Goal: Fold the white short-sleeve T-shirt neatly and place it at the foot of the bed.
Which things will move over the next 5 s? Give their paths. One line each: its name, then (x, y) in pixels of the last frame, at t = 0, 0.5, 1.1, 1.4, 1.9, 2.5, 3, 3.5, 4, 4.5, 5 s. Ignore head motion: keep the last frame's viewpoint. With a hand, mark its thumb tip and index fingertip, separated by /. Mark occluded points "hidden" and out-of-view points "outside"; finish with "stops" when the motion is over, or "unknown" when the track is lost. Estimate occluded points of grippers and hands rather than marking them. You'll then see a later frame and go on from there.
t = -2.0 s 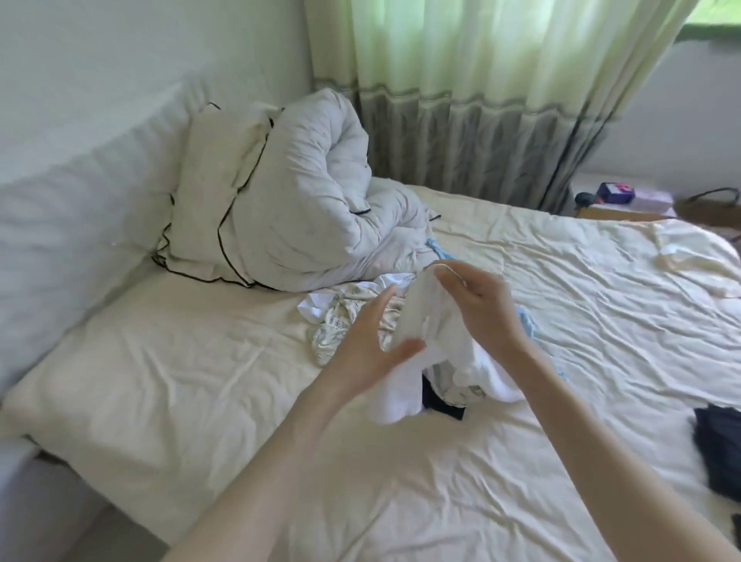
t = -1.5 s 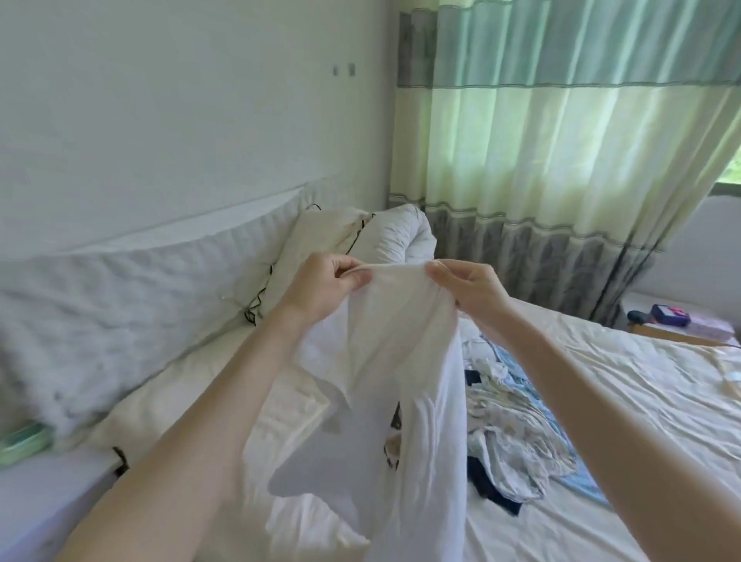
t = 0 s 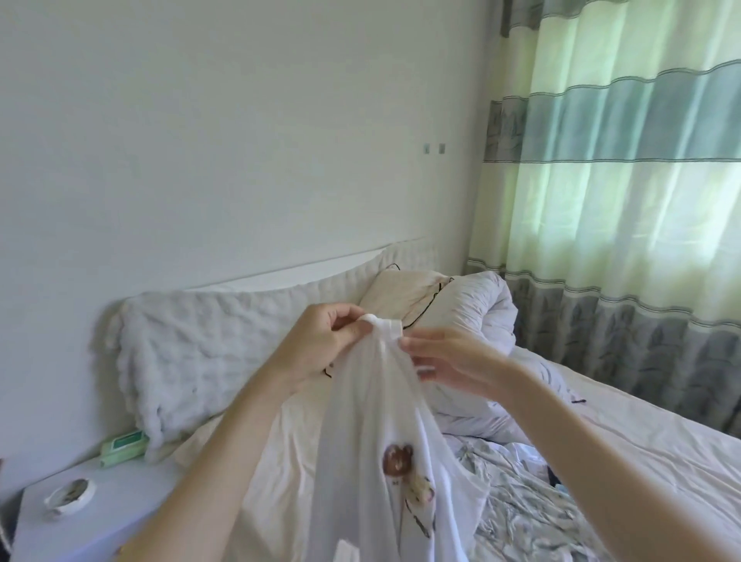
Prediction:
white T-shirt with three bears: (388, 463) (362, 472) (408, 470) (402, 470) (358, 486) (348, 559) outside hidden outside outside outside
left hand: (374, 322)/(379, 329) (335, 297)/(341, 303) (313, 309)/(307, 322) (325, 303)/(316, 315) (270, 301)/(266, 312) (261, 430)/(264, 432) outside outside (385, 509)/(380, 514) (393, 491)/(385, 492) (331, 548)/(319, 539)
right hand: (395, 346)/(383, 355) (452, 415)/(455, 421) (479, 319)/(478, 326) (491, 305)/(492, 312) (460, 363)/(467, 360) (452, 412)/(490, 435) outside unknown

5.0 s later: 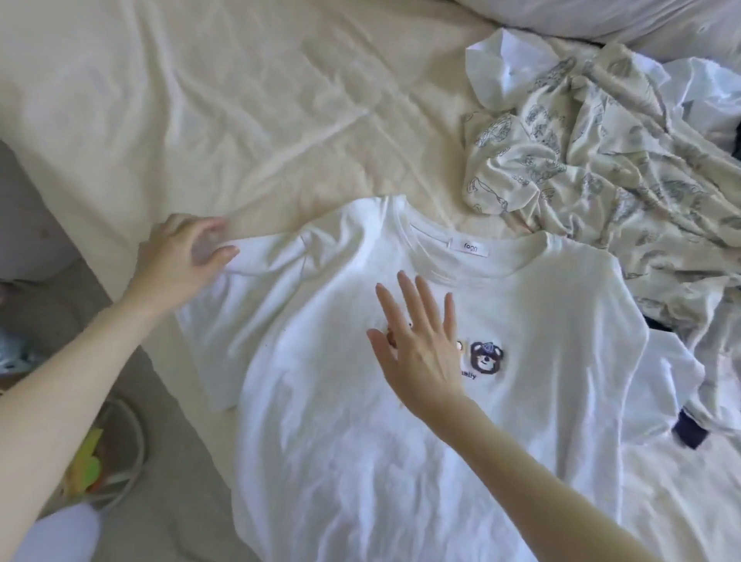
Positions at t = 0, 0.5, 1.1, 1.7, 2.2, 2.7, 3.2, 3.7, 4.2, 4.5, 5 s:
white T-shirt with three bears: (428, 423) (424, 414) (421, 423) (427, 436) (423, 443) (419, 443) (443, 450) (434, 446) (440, 443) (434, 445) (444, 453)
left hand: (237, 253)/(221, 230) (141, 227)/(124, 216) (125, 339)/(129, 348) (404, 427)/(396, 375) (430, 431)/(410, 369) (426, 431)/(407, 370) (426, 432)/(407, 370) (531, 443)/(528, 375) stops
right hand: (373, 326)/(382, 289) (342, 341)/(356, 296) (313, 350)/(321, 306) (527, 404)/(528, 376) (664, 404)/(664, 409) outside/(727, 470) outside outside outside outside outside

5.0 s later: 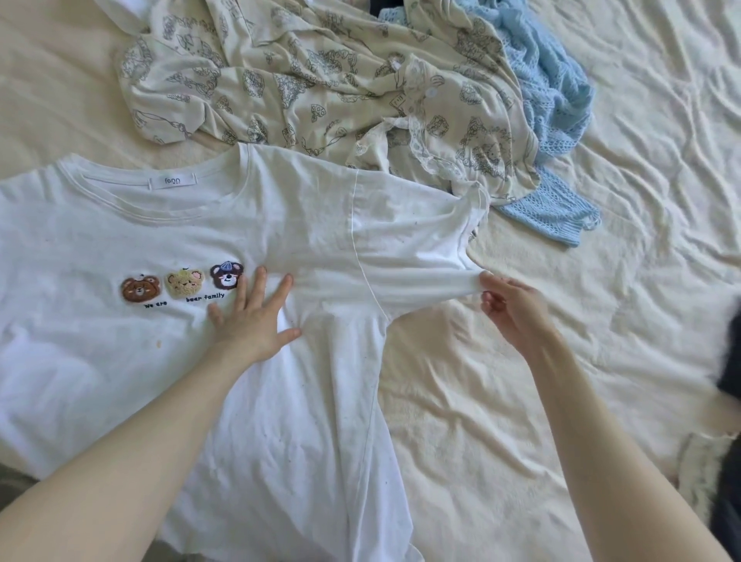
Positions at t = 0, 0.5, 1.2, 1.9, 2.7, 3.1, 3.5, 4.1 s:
white T-shirt with three bears: (197, 365) (192, 360) (200, 352) (205, 369) (210, 399) (230, 362) (243, 370) (270, 350)
left hand: (301, 327)/(286, 273) (282, 354)/(281, 312) (309, 552)/(331, 501) outside outside outside outside (72, 485)/(79, 503)
right hand: (479, 280)/(485, 284) (421, 402)/(417, 411) (453, 543)/(451, 551) outside outside (515, 554)/(496, 510) outside/(402, 543) (269, 542)/(273, 490)

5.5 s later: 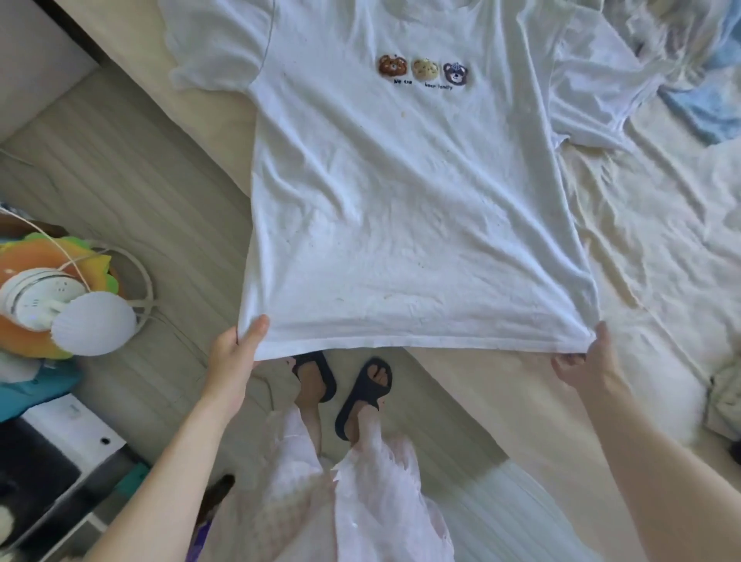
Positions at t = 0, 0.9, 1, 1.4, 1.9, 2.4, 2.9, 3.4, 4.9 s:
white T-shirt with three bears: (417, 168) (422, 184) (417, 184) (424, 182) (424, 182) (411, 158) (446, 199) (448, 193) (405, 221)
left hand: (265, 317)/(271, 320) (198, 334)/(200, 319) (225, 353)/(225, 341) (226, 300)/(232, 296) (184, 88)/(191, 100) (180, 0)/outside (306, 124)/(311, 118) (265, 121)/(265, 121) (389, 137)/(400, 110)
right hand: (593, 318)/(574, 327) (664, 349)/(664, 347) (636, 362)/(632, 358) (522, 269)/(534, 255) (280, 105)/(285, 75) (323, 53)/(318, 66) (407, 30)/(412, 52) outside/(343, 5) (559, 138)/(566, 141)

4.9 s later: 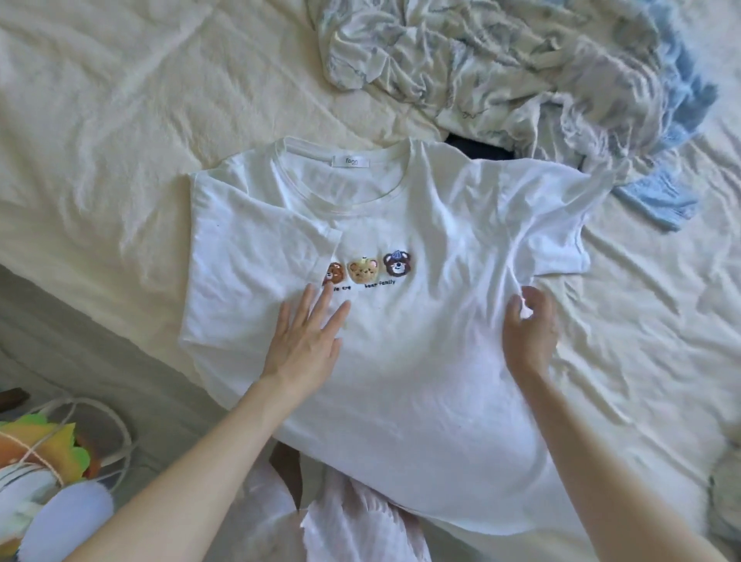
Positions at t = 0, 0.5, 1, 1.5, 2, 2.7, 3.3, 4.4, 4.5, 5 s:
white T-shirt with three bears: (376, 336) (369, 339) (392, 344) (391, 341) (388, 329) (388, 336) (390, 339) (375, 334) (374, 337) (378, 355)
left hand: (338, 330)/(345, 292) (377, 325)/(381, 293) (365, 241)/(366, 239) (472, 192)/(457, 198) (483, 170)/(479, 175) (386, 257)/(387, 241) (220, 316)/(172, 295) (243, 495)/(238, 480) (267, 524)/(259, 505) outside
right hand: (516, 298)/(524, 290) (569, 249)/(567, 251) (484, 349)/(473, 337) (522, 293)/(526, 299) (512, 304)/(507, 304) (459, 346)/(464, 312) (361, 403)/(361, 359) (460, 493)/(461, 466) (492, 491)/(493, 465) (556, 499)/(560, 505)

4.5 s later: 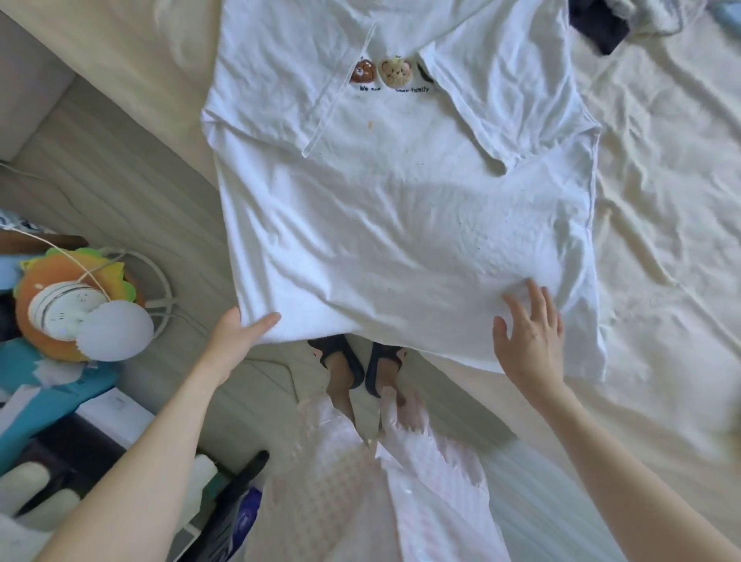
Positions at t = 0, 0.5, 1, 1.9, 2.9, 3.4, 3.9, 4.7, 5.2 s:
white T-shirt with three bears: (399, 168) (401, 177) (411, 186) (406, 39) (401, 72) (401, 72) (407, 65) (406, 74) (504, 15)
left hand: (276, 313)/(271, 301) (238, 375)/(230, 367) (187, 387)/(176, 381) outside (216, 98)/(228, 115) (196, 39)/(185, 37) outside (228, 100)/(238, 100) outside
right hand: (502, 320)/(508, 301) (571, 346)/(575, 355) (617, 374)/(631, 383) outside (580, 123)/(573, 122) (616, 51)/(633, 59) outside (366, 144)/(366, 110) (568, 82)/(541, 90)

